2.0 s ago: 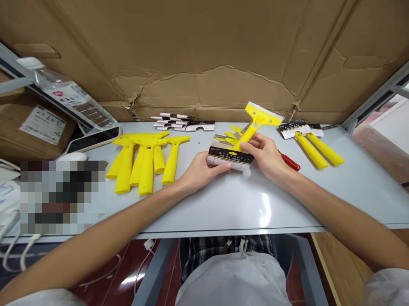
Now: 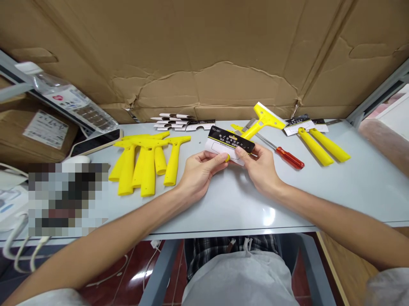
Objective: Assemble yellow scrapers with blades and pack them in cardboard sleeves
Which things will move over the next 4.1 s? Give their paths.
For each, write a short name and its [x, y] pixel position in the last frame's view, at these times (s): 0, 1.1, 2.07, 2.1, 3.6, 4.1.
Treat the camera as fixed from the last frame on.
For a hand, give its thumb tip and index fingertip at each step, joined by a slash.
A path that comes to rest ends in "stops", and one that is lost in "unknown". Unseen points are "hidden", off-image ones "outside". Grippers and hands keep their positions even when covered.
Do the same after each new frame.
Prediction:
yellow scraper with blade: [253, 130] [239, 145] [239, 181] [236, 181] [237, 195] [234, 195]
black and white cardboard sleeve: [230, 145] [244, 133] [237, 143] [237, 144] [231, 163] [232, 163]
left hand: [229, 154]/[221, 157] [239, 169]/[236, 157] [231, 153]/[231, 151] [230, 153]/[229, 151] [224, 161]/[226, 154] [210, 176]/[211, 165]
right hand: [234, 147]/[235, 147] [245, 134]/[252, 132] [240, 140]/[248, 132] [239, 142]/[246, 134] [243, 174]/[238, 162] [258, 169]/[259, 161]

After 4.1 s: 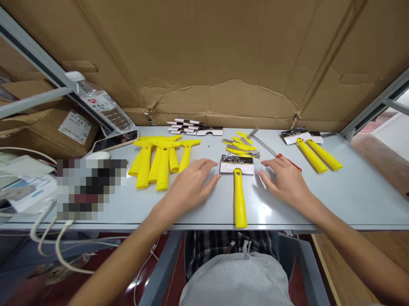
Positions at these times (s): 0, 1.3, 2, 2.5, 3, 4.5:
yellow scraper with blade: [239, 192] [239, 192] [246, 201] [308, 227] [322, 152] [317, 152]
black and white cardboard sleeve: [237, 165] [237, 165] [234, 170] [281, 191] [310, 131] [307, 135]
yellow scraper handle: [186, 155] [186, 155] [186, 155] [186, 155] [186, 155] [188, 164]
left hand: [219, 175]/[219, 166] [221, 188]/[219, 171] [221, 188]/[216, 170] [221, 188]/[217, 171] [221, 189]/[217, 171] [199, 157]/[197, 137]

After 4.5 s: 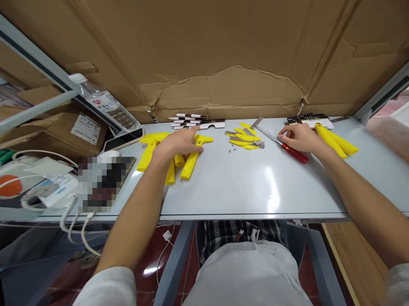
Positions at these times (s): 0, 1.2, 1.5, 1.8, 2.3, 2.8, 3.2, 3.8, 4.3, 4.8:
yellow scraper handle: [192, 157] [243, 172] [238, 164] [237, 166] [237, 167] [234, 168] [235, 170] [241, 178] [242, 180] [244, 182]
metal scraper blade: [257, 122] [257, 122] [257, 122] [257, 122] [257, 122] [261, 121] [262, 113] [251, 143] [254, 146] [258, 151]
left hand: [203, 150]/[200, 131] [250, 148]/[250, 153] [241, 143]/[237, 140] [238, 143]/[237, 142] [243, 145]/[240, 144] [244, 144]/[240, 145] [245, 145]/[241, 146] [252, 155]/[250, 155] [252, 157]/[252, 156] [254, 158]/[252, 158]
right hand: [281, 137]/[280, 138] [251, 154]/[250, 147] [263, 148]/[259, 143] [267, 148]/[261, 147] [274, 128]/[266, 125] [264, 124]/[260, 122] [266, 117]/[267, 118] [254, 146]/[254, 149] stops

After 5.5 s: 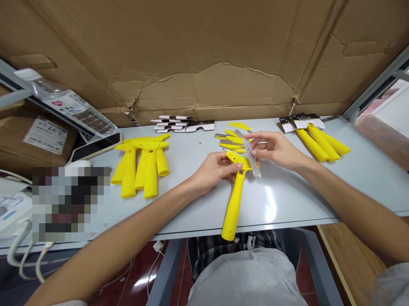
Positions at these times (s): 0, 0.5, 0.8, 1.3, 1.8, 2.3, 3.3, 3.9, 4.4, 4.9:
yellow scraper handle: [236, 195] [235, 195] [235, 195] [235, 195] [235, 194] [235, 198] [239, 184] [239, 185] [237, 185] [228, 188]
metal scraper blade: [252, 158] [255, 162] [253, 161] [252, 160] [254, 161] [258, 167] [236, 146] [235, 147] [234, 148] [233, 152]
left hand: [247, 166]/[245, 164] [247, 166]/[245, 164] [247, 166]/[245, 164] [248, 167]/[245, 164] [247, 167]/[244, 164] [251, 164]/[243, 170] [242, 152]/[240, 156] [242, 152]/[240, 154] [240, 149]/[238, 155] [232, 148]/[230, 156]
right hand: [250, 155]/[243, 140] [248, 151]/[245, 145] [246, 151]/[247, 144] [245, 151]/[251, 144] [245, 150]/[249, 144] [242, 159]/[241, 153] [246, 151]/[251, 147] [243, 149]/[249, 151] [242, 151]/[248, 150] [239, 154]/[243, 154]

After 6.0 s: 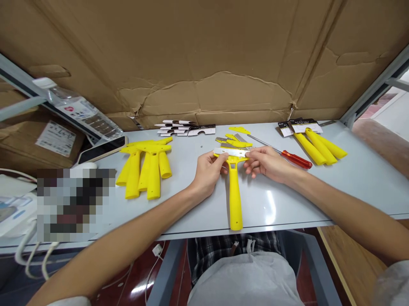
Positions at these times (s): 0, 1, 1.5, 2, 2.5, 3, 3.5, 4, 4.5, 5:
yellow scraper handle: [234, 187] [235, 186] [240, 179] [247, 165] [246, 170] [246, 171] [246, 172] [245, 173] stops
metal scraper blade: [231, 152] [233, 152] [238, 146] [249, 133] [246, 138] [245, 139] [244, 140] [243, 141] [242, 144] [241, 145]
yellow plastic clamp plate: hidden hidden hidden hidden hidden [230, 146] [227, 148] [214, 137] [215, 139] [215, 133]
left hand: [232, 153]/[230, 159] [237, 153]/[235, 157] [230, 149]/[230, 149] [215, 148]/[220, 143] [217, 152]/[225, 150] [222, 154]/[228, 152] [217, 153]/[228, 148] [206, 142]/[214, 127] [213, 139]/[212, 138] [208, 133]/[207, 132]
right hand: [241, 157]/[243, 159] [243, 158]/[245, 160] [249, 151]/[248, 154] [260, 140]/[261, 143] [258, 144]/[258, 147] [256, 145]/[257, 147] [255, 146]/[255, 148] [254, 147]/[255, 149] [252, 149]/[252, 151] [252, 149]/[252, 151]

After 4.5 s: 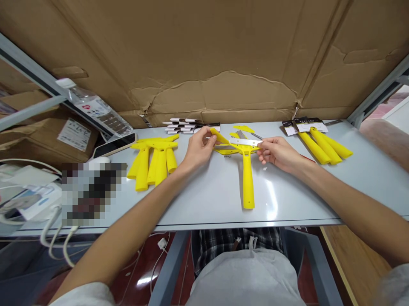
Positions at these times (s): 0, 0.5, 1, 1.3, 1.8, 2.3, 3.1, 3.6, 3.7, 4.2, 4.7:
yellow plastic clamp plate: [220, 137] [220, 131] [232, 138] [236, 139] [240, 145] [240, 146] [241, 148] stops
left hand: [218, 136]/[217, 136] [213, 131]/[212, 130] [223, 135]/[220, 137] [227, 138]/[222, 137] [231, 141]/[228, 140] [231, 143]/[227, 142] [230, 140]/[230, 144] [233, 144]/[229, 145] [232, 142]/[230, 145] [233, 145]/[228, 138] [234, 148]/[231, 144]

